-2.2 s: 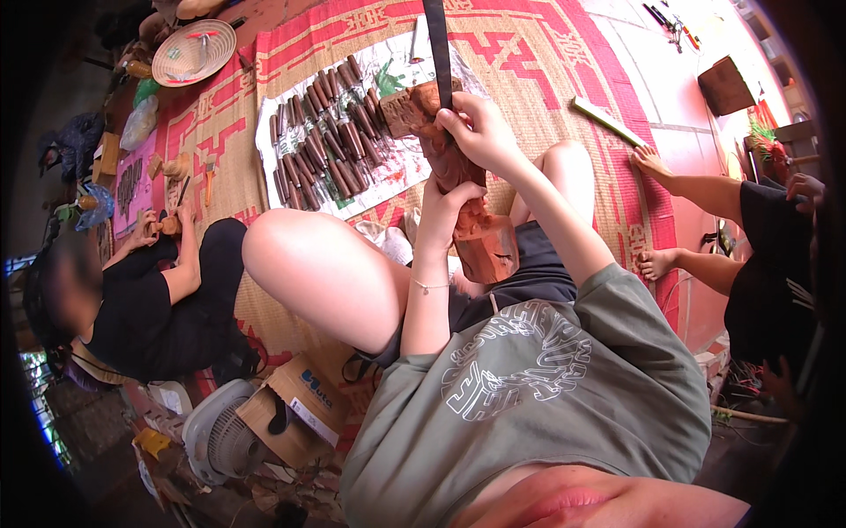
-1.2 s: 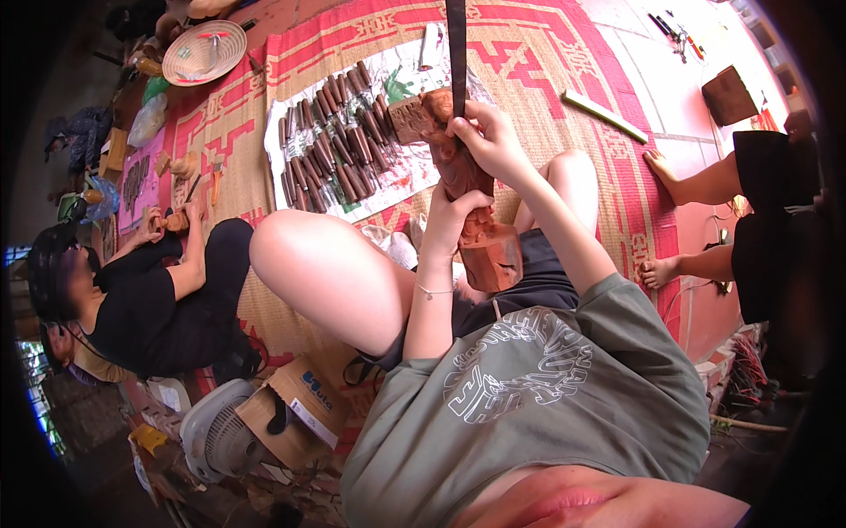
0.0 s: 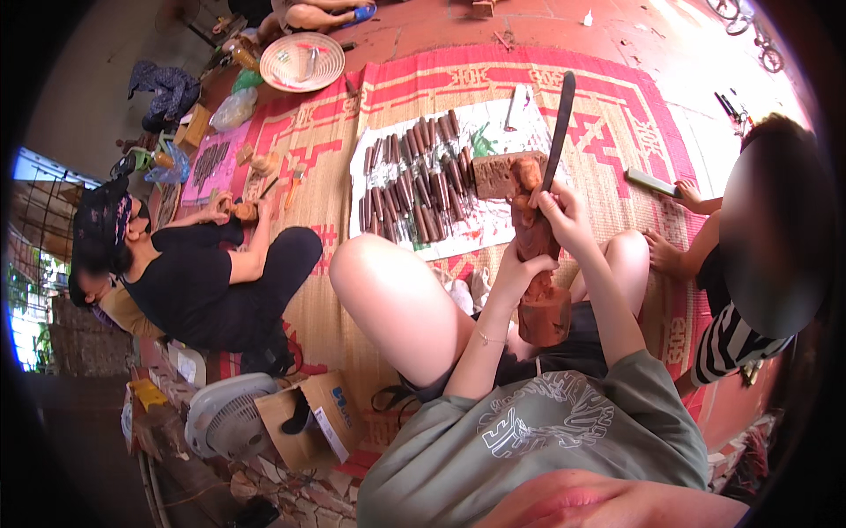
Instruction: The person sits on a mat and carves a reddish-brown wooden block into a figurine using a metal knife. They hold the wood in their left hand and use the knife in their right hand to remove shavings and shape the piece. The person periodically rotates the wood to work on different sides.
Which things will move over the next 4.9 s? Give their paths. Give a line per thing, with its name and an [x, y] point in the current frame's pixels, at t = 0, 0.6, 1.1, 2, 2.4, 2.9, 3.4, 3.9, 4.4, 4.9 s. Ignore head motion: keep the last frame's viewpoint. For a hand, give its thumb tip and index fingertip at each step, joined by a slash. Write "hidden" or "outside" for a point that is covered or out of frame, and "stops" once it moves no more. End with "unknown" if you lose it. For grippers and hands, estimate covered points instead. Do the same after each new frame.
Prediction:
reddish-brown wooden figurine: [535, 244] [530, 244] [561, 246] [539, 240] [544, 248] [542, 241] [533, 245] [531, 245] [535, 243] [536, 240]
long dark metal carving knife: [558, 137] [556, 140] [610, 153] [581, 142] [618, 160] [650, 222] [617, 275] [593, 280] [606, 277] [601, 271]
left hand: [551, 263]/[547, 242] [544, 256]/[544, 242] [572, 258]/[568, 244] [551, 249]/[549, 233] [554, 258]/[558, 243] [536, 233]/[562, 230] [512, 218]/[541, 211] [514, 221]/[544, 219] [517, 217]/[547, 215] [518, 215]/[546, 210]
right hand: [541, 196]/[538, 203] [541, 198]/[537, 203] [580, 198]/[572, 197] [558, 191]/[556, 192] [578, 192]/[572, 195] [585, 216]/[595, 206] [566, 256]/[575, 254] [550, 249]/[559, 247] [560, 258]/[571, 258] [558, 250]/[570, 254]

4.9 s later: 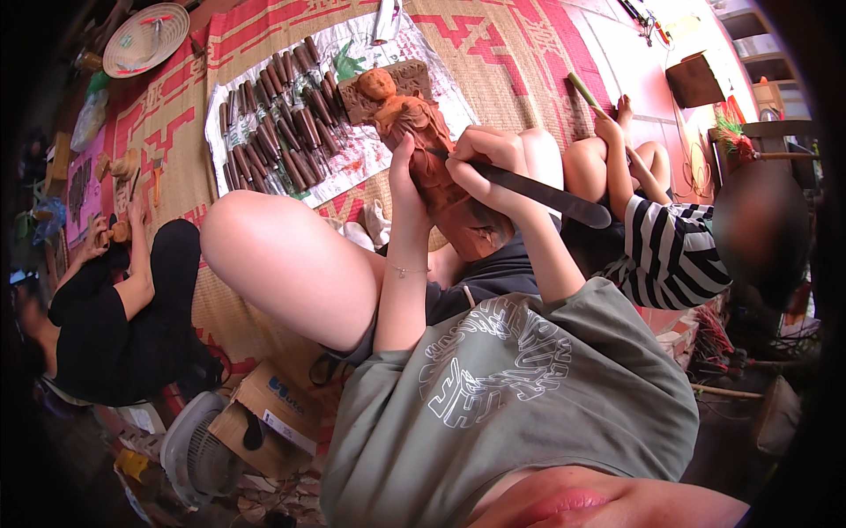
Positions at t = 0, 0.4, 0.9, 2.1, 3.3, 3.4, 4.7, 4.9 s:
long dark metal carving knife: [522, 186] [533, 196] [524, 188] [535, 186] [475, 91] [473, 92] [496, 95] [458, 87]
right hand: [461, 170]/[478, 172] [466, 182]/[480, 182] [467, 172]/[477, 175] [479, 172]/[489, 177] [456, 158]/[453, 144] [454, 156]/[451, 144] [456, 148]/[456, 139] [446, 150]/[447, 142]

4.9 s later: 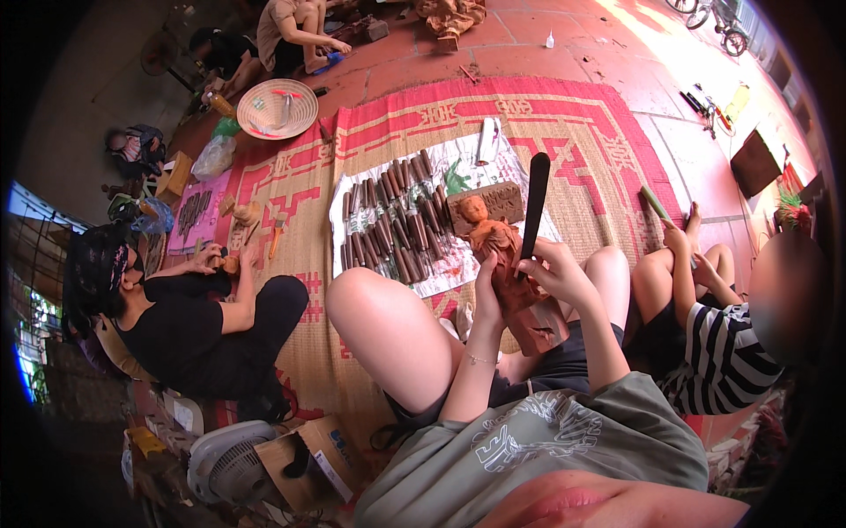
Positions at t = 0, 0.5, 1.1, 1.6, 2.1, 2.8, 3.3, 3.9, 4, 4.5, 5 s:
reddish-brown wooden figurine: [509, 273] [518, 276] [521, 279] stops
long dark metal carving knife: [533, 214] [556, 195] [547, 204] [570, 207] [559, 202] [545, 207] [532, 212] [545, 199] [542, 202] [551, 201] [551, 200]
left hand: [489, 253]/[520, 249] [501, 255]/[529, 252] [505, 257]/[537, 260] stops
right hand: [521, 265]/[523, 258] [528, 239]/[528, 238] [529, 251]/[529, 250] [536, 245]/[535, 243] [537, 246]/[536, 244] [531, 246]/[530, 245] [527, 256]/[528, 251] [530, 254]/[532, 253] [528, 253]/[530, 252] [529, 253]/[531, 249] [532, 248]/[533, 244]

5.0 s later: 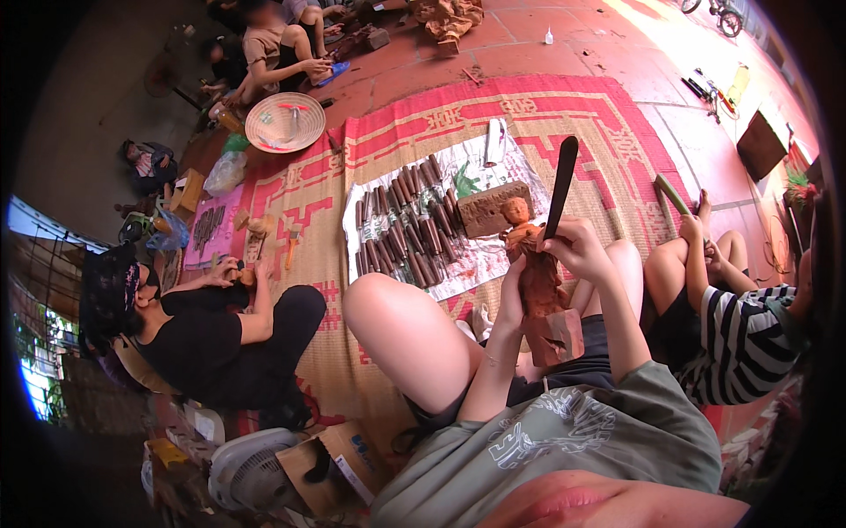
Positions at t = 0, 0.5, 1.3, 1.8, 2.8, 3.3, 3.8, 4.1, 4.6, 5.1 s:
reddish-brown wooden figurine: [539, 280] [540, 281] [541, 279] [541, 285] [540, 282] [530, 271] [514, 260] [521, 234] [508, 241] [506, 242]
long dark metal carving knife: [558, 197] [561, 202] [570, 190] [534, 197] [548, 187] [617, 203] [600, 233] [600, 244] [582, 239] [570, 240]
left hand: [517, 256]/[550, 260] [517, 258]/[550, 259] [521, 259]/[553, 262] [510, 259]/[543, 261] [512, 254]/[554, 260] [520, 254]/[537, 256] [535, 264]/[509, 246] [530, 245]/[516, 231] [496, 236]/[498, 238] [483, 231]/[477, 233]
right hand: [543, 246]/[544, 242] [543, 255]/[543, 252] [544, 245]/[545, 242] [536, 254]/[537, 245] [539, 251]/[542, 247] [578, 222]/[572, 221] [572, 249]/[569, 247] [578, 257]/[572, 258] [562, 254]/[556, 256] [555, 256]/[551, 264]

